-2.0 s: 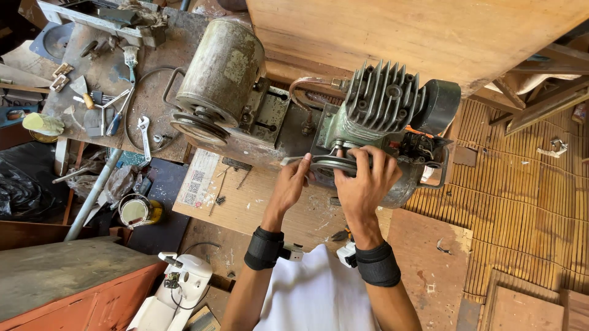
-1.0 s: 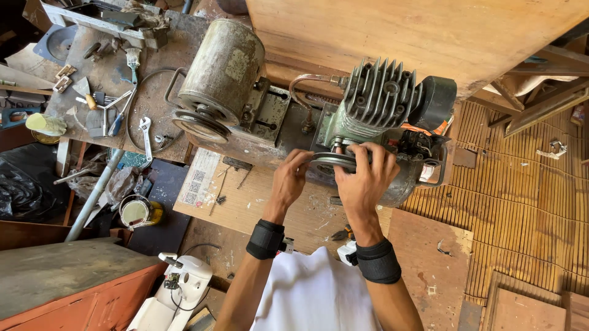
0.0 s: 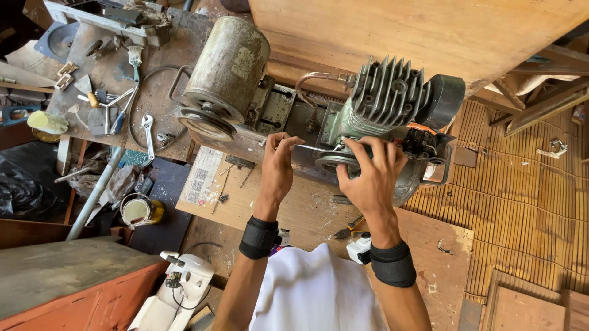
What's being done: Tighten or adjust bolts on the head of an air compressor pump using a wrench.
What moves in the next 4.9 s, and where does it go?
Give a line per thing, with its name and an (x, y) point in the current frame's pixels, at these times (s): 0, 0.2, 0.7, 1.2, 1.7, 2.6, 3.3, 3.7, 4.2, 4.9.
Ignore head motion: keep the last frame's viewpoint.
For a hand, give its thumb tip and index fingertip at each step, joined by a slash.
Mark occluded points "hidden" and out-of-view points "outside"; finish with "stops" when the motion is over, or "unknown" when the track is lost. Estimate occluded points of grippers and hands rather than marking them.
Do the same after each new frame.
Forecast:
silver offset ring wrench: (304, 146) (300, 139) (300, 154) (390, 211) (403, 169) (388, 165) (385, 165) (387, 166) (386, 165) (381, 156)
left hand: (289, 150)/(300, 142) (283, 145)/(297, 136) (310, 174)/(324, 172) (347, 184)/(354, 159) (353, 161)/(354, 153) (356, 168)/(344, 142) (339, 153)/(340, 141) (335, 151)/(336, 143) stops
right hand: (340, 164)/(346, 143) (339, 168)/(336, 142) (341, 170)/(334, 152) (365, 193)/(375, 188) (428, 179)/(464, 168) (403, 173)/(397, 161) (403, 179)/(392, 160) (402, 174)/(401, 166) (402, 174)/(403, 165) (393, 164)/(408, 147)

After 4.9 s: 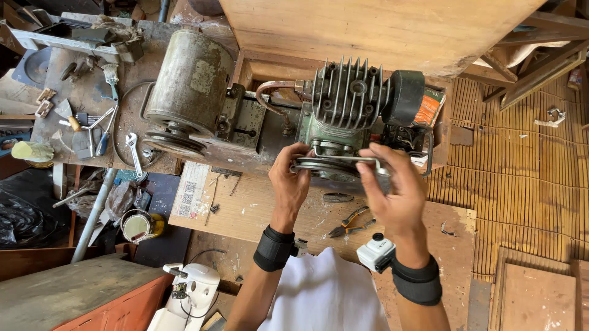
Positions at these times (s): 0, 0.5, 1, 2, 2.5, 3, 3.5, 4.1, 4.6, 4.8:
silver offset ring wrench: (350, 158) (277, 136) (296, 153) (295, 160) (267, 149) (296, 138) (376, 170) (358, 166) stops
left hand: (313, 152)/(306, 147) (309, 161)/(289, 149) (319, 153)/(315, 160) (290, 166)/(296, 156) (278, 153)/(282, 146) (307, 147)/(299, 151) (348, 175)/(357, 167) (316, 152)/(319, 140) (313, 170)/(310, 142) (311, 163)/(310, 145)
right hand: (363, 165)/(374, 147) (306, 175)/(305, 146) (323, 173)/(322, 144) (319, 159)/(322, 153) (319, 167)/(322, 152) (339, 167)/(348, 139) (380, 174)/(397, 166) (380, 169)/(379, 163) stops

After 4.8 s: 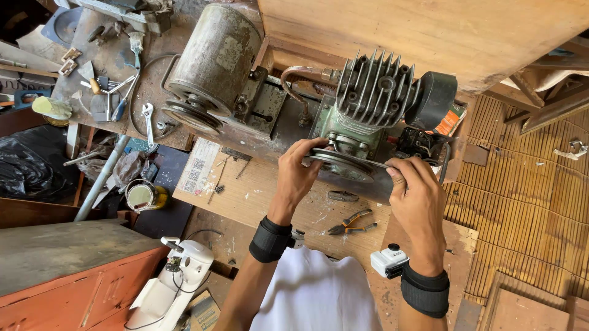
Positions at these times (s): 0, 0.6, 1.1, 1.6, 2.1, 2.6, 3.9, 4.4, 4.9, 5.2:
silver offset ring wrench: (371, 163) (369, 165) (368, 166) (333, 147) (300, 140) (296, 138) (366, 153) (374, 158) stops
left hand: (323, 156)/(325, 137) (329, 147)/(325, 139) (329, 145)/(324, 139) (327, 149)/(294, 132) (329, 147)/(319, 137) (309, 160)/(311, 138) (363, 160)/(361, 148) (333, 167)/(333, 130) (329, 147)/(326, 136) (329, 145)/(326, 137)
right hand: (391, 167)/(392, 162) (384, 173)/(387, 167) (385, 177)/(388, 164) (339, 158)/(344, 129) (329, 163)/(336, 141) (328, 155)/(335, 139) (372, 161)/(372, 142) (400, 164)/(398, 159) (396, 166)/(394, 160) (393, 166)/(393, 160)

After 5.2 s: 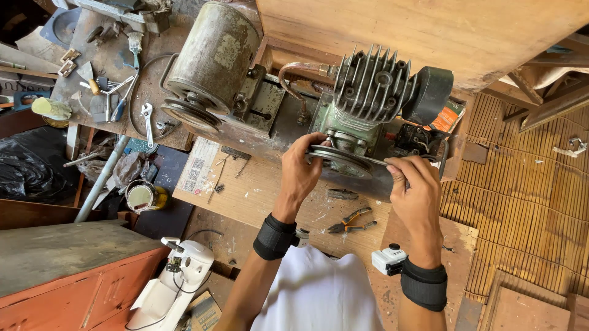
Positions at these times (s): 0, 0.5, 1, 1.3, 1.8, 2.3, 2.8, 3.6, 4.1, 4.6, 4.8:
silver offset ring wrench: (370, 160) (367, 162) (373, 164) (352, 155) (283, 132) (288, 135) (287, 134) (355, 146) (374, 153) (371, 155) (369, 155)
left hand: (327, 145)/(323, 136) (326, 146)/(321, 133) (327, 145)/(321, 136) (325, 146)/(321, 141) (319, 147)/(313, 143) (318, 152)/(310, 129) (292, 136)/(310, 139) (332, 149)/(329, 141) (325, 163)/(323, 133) (323, 153)/(325, 131) (325, 150)/(325, 133)
right hand: (391, 163)/(390, 158) (382, 170)/(381, 165) (386, 172)/(386, 160) (371, 164)/(376, 137) (342, 164)/(340, 132) (326, 156)/(332, 137) (327, 148)/(333, 137) (357, 156)/(363, 140) (389, 159)/(387, 151) (384, 158)/(382, 152) (382, 159)/(379, 152)

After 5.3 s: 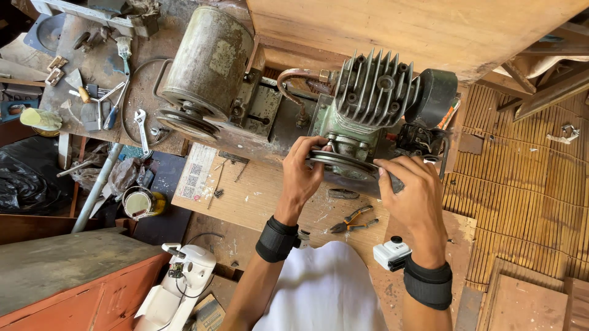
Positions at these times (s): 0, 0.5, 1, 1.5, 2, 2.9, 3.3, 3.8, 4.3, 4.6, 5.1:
silver offset ring wrench: (368, 163) (369, 166) (373, 163) (311, 144) (286, 137) (274, 133) (357, 147) (373, 157) (373, 159) (374, 161) (354, 154)
left hand: (328, 148)/(324, 140) (329, 149)/(325, 138) (328, 147)/(323, 139) (325, 151)/(315, 143) (324, 152)/(307, 131) (295, 139)/(306, 140) (340, 149)/(339, 139) (331, 168)/(326, 134) (329, 149)/(326, 137) stops
right hand: (384, 169)/(379, 161) (380, 174)/(378, 163) (388, 172)/(392, 158) (339, 167)/(333, 137) (329, 164)/(334, 141) (334, 170)/(340, 148) (365, 154)/(369, 138) (388, 162)/(391, 155) (386, 163)/(388, 157) (386, 168)/(390, 158) (347, 163)/(362, 130)

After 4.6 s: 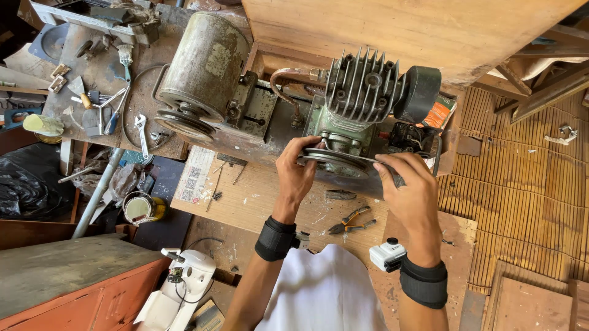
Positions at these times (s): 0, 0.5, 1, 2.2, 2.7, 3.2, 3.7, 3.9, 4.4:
silver offset ring wrench: (364, 159) (343, 151) (276, 139) (292, 148) (294, 148) (275, 144) (327, 146) (335, 153) (358, 155)
left hand: (322, 146)/(319, 137) (318, 146)/(316, 139) (318, 151)/(294, 126) (290, 143)/(303, 145) (292, 146)/(305, 149) (277, 143)/(290, 142) (318, 149)/(319, 137) (337, 158)/(337, 144) (314, 169)/(309, 133)
right hand: (377, 165)/(380, 156) (338, 160)/(350, 127) (326, 167)/(324, 133) (320, 152)/(325, 143) (321, 151)/(324, 143) (322, 159)/(327, 151) (349, 162)/(370, 138) (347, 162)/(354, 147) (381, 159)/(381, 156)

